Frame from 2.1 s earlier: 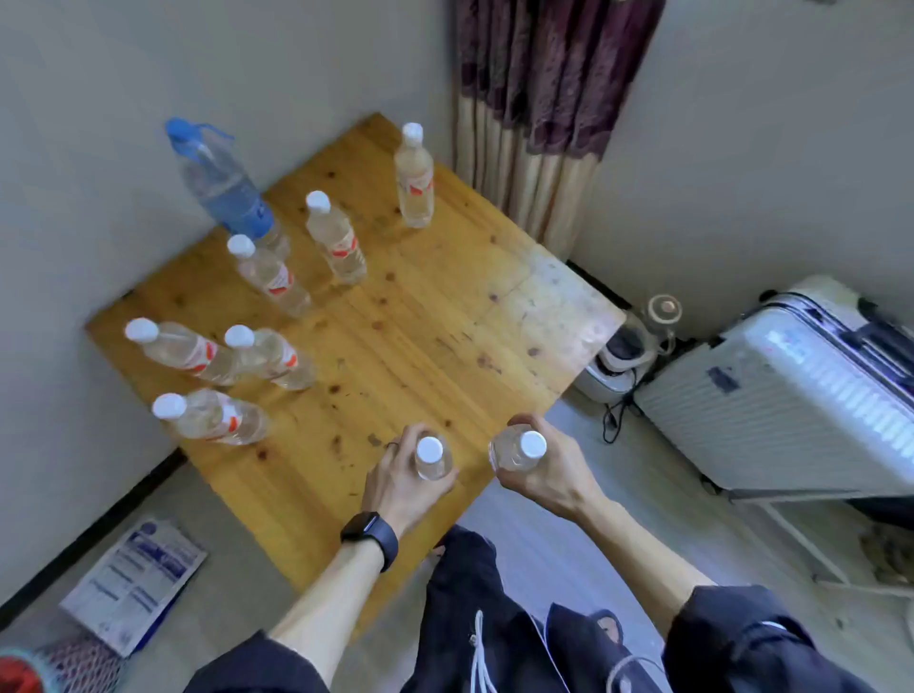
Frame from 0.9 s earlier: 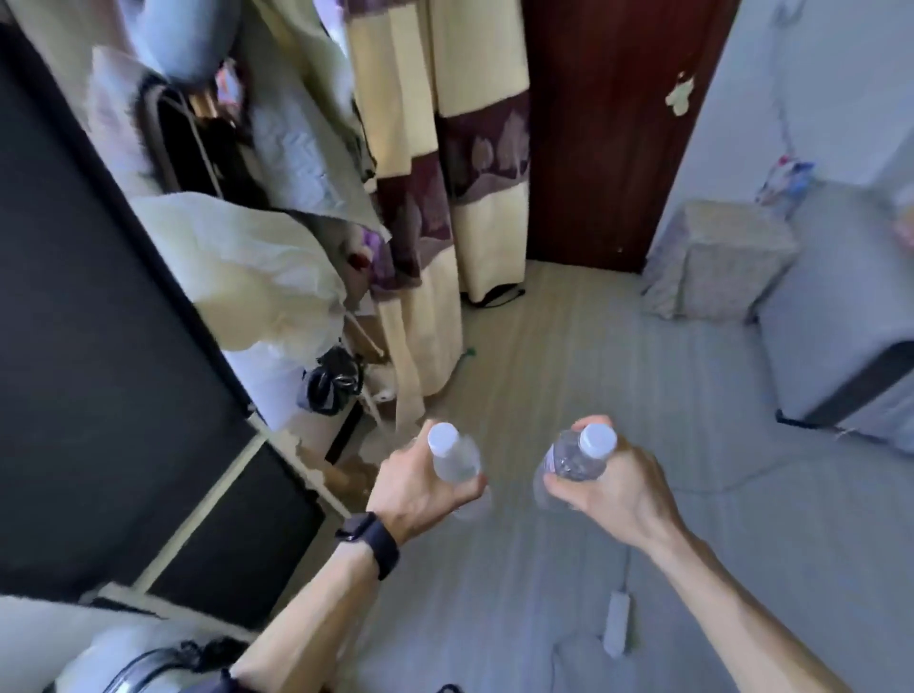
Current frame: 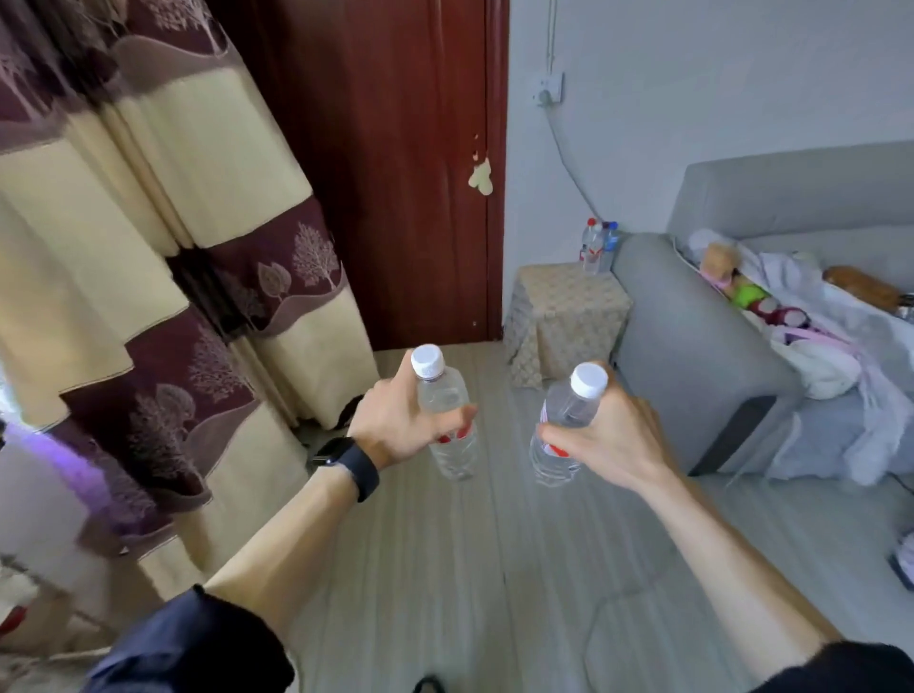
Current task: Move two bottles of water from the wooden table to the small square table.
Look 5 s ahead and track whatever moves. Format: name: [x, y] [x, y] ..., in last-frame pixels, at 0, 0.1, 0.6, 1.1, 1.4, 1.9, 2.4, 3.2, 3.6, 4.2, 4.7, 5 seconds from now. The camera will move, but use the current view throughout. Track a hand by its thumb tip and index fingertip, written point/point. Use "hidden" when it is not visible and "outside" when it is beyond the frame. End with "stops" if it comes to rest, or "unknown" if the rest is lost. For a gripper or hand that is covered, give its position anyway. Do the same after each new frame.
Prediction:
small white-capped water bottle: [446, 413] [453, 373] [522, 253] [595, 229] [604, 229] [615, 234] [618, 252] [609, 248] [608, 240] [604, 235] stops
small white-capped water bottle: [567, 426] [562, 383] [597, 260] [649, 216] [649, 213] [650, 223] [639, 244] [626, 249] [623, 240] [617, 231] [616, 237] [615, 239]
left hand: [477, 406]/[441, 372] [480, 365]/[447, 341] [544, 247]/[520, 238] [611, 225]/[589, 220] [618, 224]/[595, 226] [627, 234]/[607, 236] [626, 258]/[613, 257] [613, 254]/[604, 253] [611, 247]/[604, 245] [607, 241]/[601, 238] [609, 246]/[599, 238] [606, 248]/[594, 243]
right hand: [549, 437]/[576, 415] [548, 392]/[574, 374] [586, 262]/[612, 254] [636, 217]/[656, 216] [639, 210]/[651, 215] [641, 226]/[652, 227] [632, 247]/[637, 248] [620, 253]/[625, 251] [620, 241]/[629, 242] [614, 235]/[620, 235] [612, 242]/[618, 239] [611, 242]/[615, 242]

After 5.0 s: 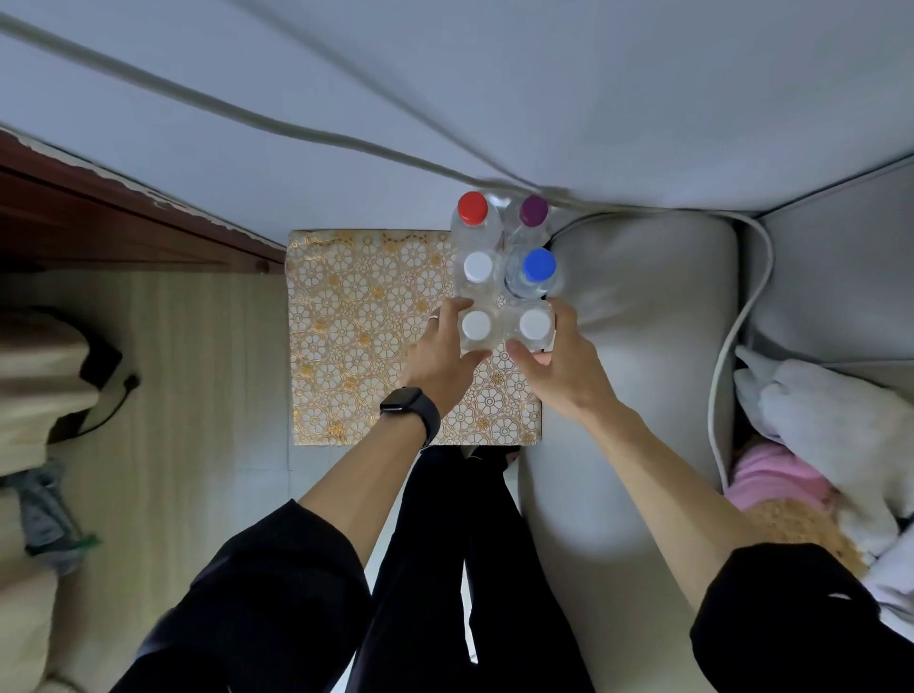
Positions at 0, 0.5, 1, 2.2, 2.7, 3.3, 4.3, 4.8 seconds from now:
left hand: [490, 350]/[466, 306] [497, 349]/[468, 305] [490, 365]/[465, 298] outside unknown
right hand: [508, 342]/[542, 301] [515, 328]/[548, 298] [514, 336]/[558, 293] [27, 630]/[47, 547] unknown

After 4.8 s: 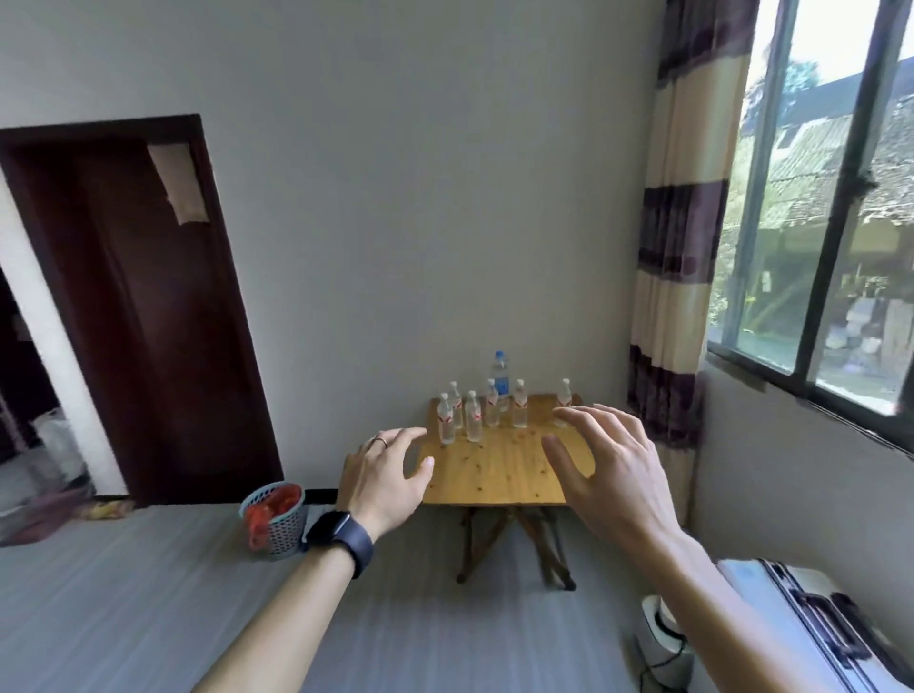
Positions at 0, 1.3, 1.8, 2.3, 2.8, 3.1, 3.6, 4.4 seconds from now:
small white-capped water bottle: [446, 420] [446, 420] [446, 420] [446, 419] [445, 429] [444, 438] [443, 439] [513, 410]
small white-capped water bottle: [473, 417] [473, 417] [473, 417] [474, 417] [475, 425] [469, 440] [468, 444] [537, 419]
left hand: [428, 459]/[422, 436] [442, 386]/[440, 381] [446, 412]/[442, 410] [449, 406]/[442, 396] [450, 415]/[447, 407] [449, 422]/[446, 414] [453, 421]/[446, 414] [513, 393]/[513, 392]
right hand: [550, 442]/[555, 416] [483, 377]/[486, 373] [465, 406]/[469, 403] [465, 406]/[470, 393] [463, 407]/[474, 404] [455, 419]/[471, 417] [455, 425]/[465, 420] [520, 394]/[532, 392]

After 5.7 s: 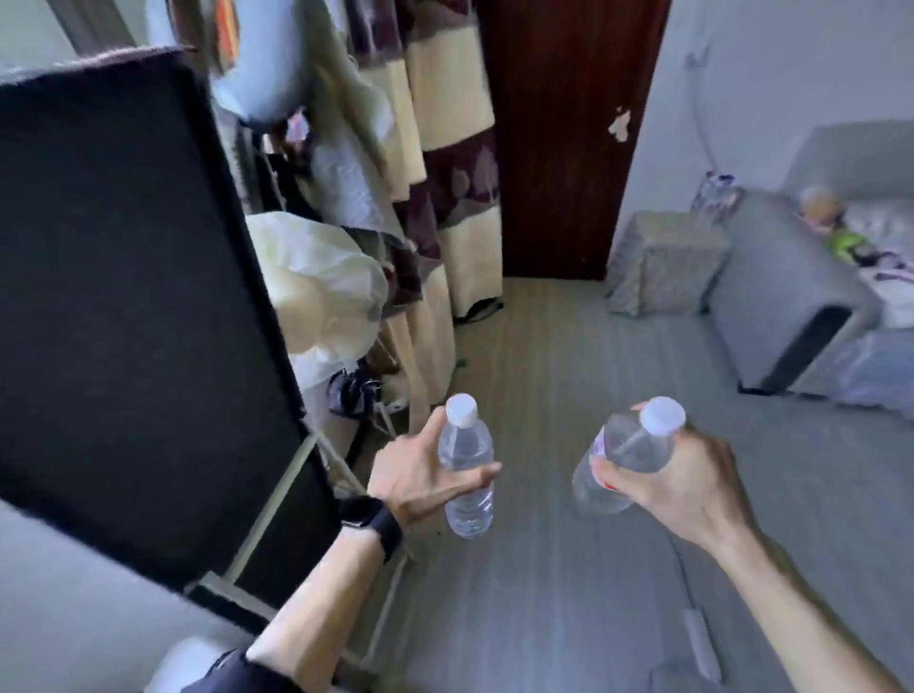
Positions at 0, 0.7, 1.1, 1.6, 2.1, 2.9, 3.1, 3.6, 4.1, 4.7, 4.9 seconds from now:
small white-capped water bottle: [466, 469] [602, 259] [610, 220] [677, 194] [707, 176] [710, 167] [701, 169] [680, 182] [672, 195] [674, 189] [675, 186]
small white-capped water bottle: [623, 459] [710, 249] [700, 216] [749, 187] [768, 156] [752, 144] [733, 151] [703, 171] [685, 185] stops
left hand: [501, 465]/[462, 409] [625, 253]/[596, 240] [626, 216]/[608, 207] [693, 191]/[679, 185] [722, 169]/[707, 165] [724, 159]/[702, 161] [713, 162]/[695, 165] [688, 179]/[680, 176] [678, 191]/[669, 189] [679, 187]/[674, 181] [679, 184]/[675, 179]
right hand: [595, 465]/[624, 440] [688, 247]/[717, 250] [686, 214]/[707, 218] [735, 190]/[754, 188] [757, 156]/[771, 156] [743, 144]/[752, 142] [726, 150]/[730, 151] [697, 171]/[699, 170] [680, 185]/[685, 180] stops

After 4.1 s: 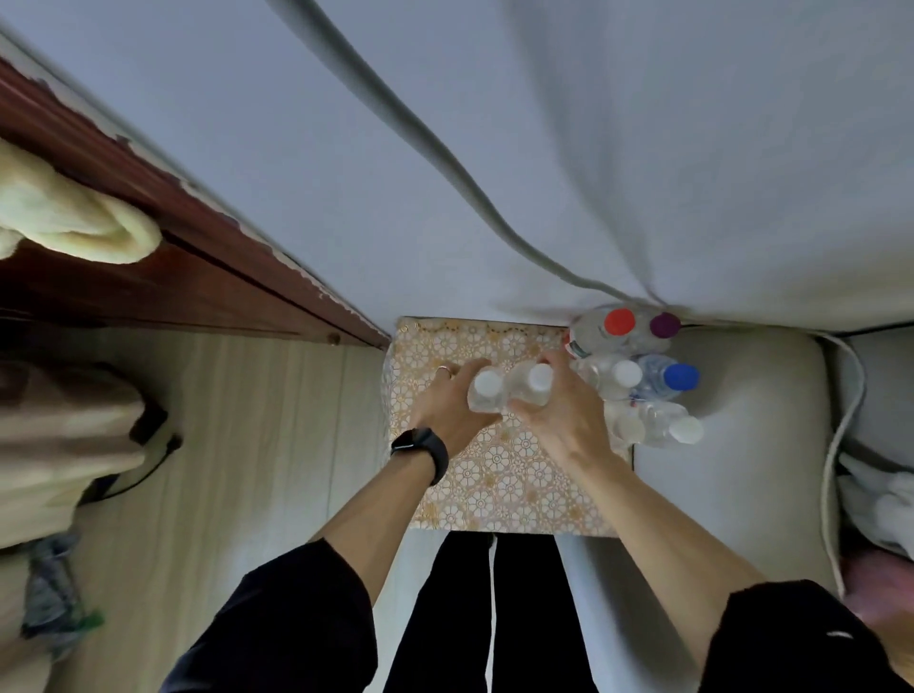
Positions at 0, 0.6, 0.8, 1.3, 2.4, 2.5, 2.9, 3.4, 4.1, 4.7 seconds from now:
small white-capped water bottle: [487, 390] [507, 350] [515, 327] [522, 317] [515, 323] [515, 323] [515, 323] [515, 323] hidden hidden
small white-capped water bottle: [530, 383] [542, 348] [547, 327] [550, 324] [562, 327] [562, 327] [562, 327] [562, 327] hidden hidden
left hand: [500, 411]/[484, 361] [514, 374]/[508, 329] [519, 347]/[515, 312] [520, 330]/[524, 298] [515, 390]/[510, 336] [525, 439]/[513, 380] [498, 640]/[466, 560] outside unknown
right hand: [506, 398]/[541, 348] [536, 371]/[559, 338] [544, 348]/[565, 313] [578, 335]/[572, 305] [594, 404]/[596, 348] [608, 457]/[604, 411] [655, 649]/[638, 608] outside unknown

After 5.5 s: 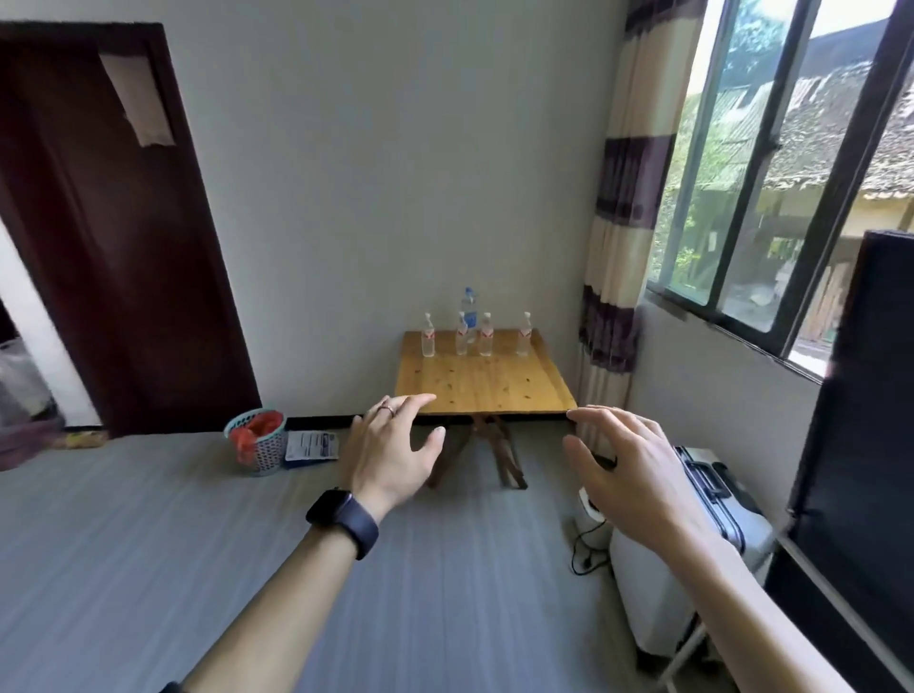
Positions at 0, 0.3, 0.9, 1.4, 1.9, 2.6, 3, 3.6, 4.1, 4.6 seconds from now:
small white-capped water bottle: [427, 336] [427, 336] [427, 336] [427, 336] [427, 336] [429, 334] [428, 337] [436, 362] [436, 366] [437, 372]
small white-capped water bottle: [461, 334] [461, 334] [461, 334] [461, 334] [461, 334] [460, 332] [460, 334] [462, 364] stops
left hand: [437, 430]/[430, 403] [451, 353]/[446, 339] [423, 300]/[419, 293] [428, 306]/[427, 301] [438, 326]/[436, 325] [433, 317]/[429, 315] [432, 320]/[427, 320] [439, 340]/[435, 341] [444, 348]/[432, 341] [443, 352]/[436, 349]
right hand: [570, 441]/[569, 413] [542, 352]/[542, 337] [479, 287]/[478, 281] [474, 307]/[475, 303] [466, 329]/[465, 330] [456, 316]/[460, 312] [457, 316]/[462, 314] [458, 344]/[463, 341] [453, 348]/[467, 344] [452, 352]/[461, 347]

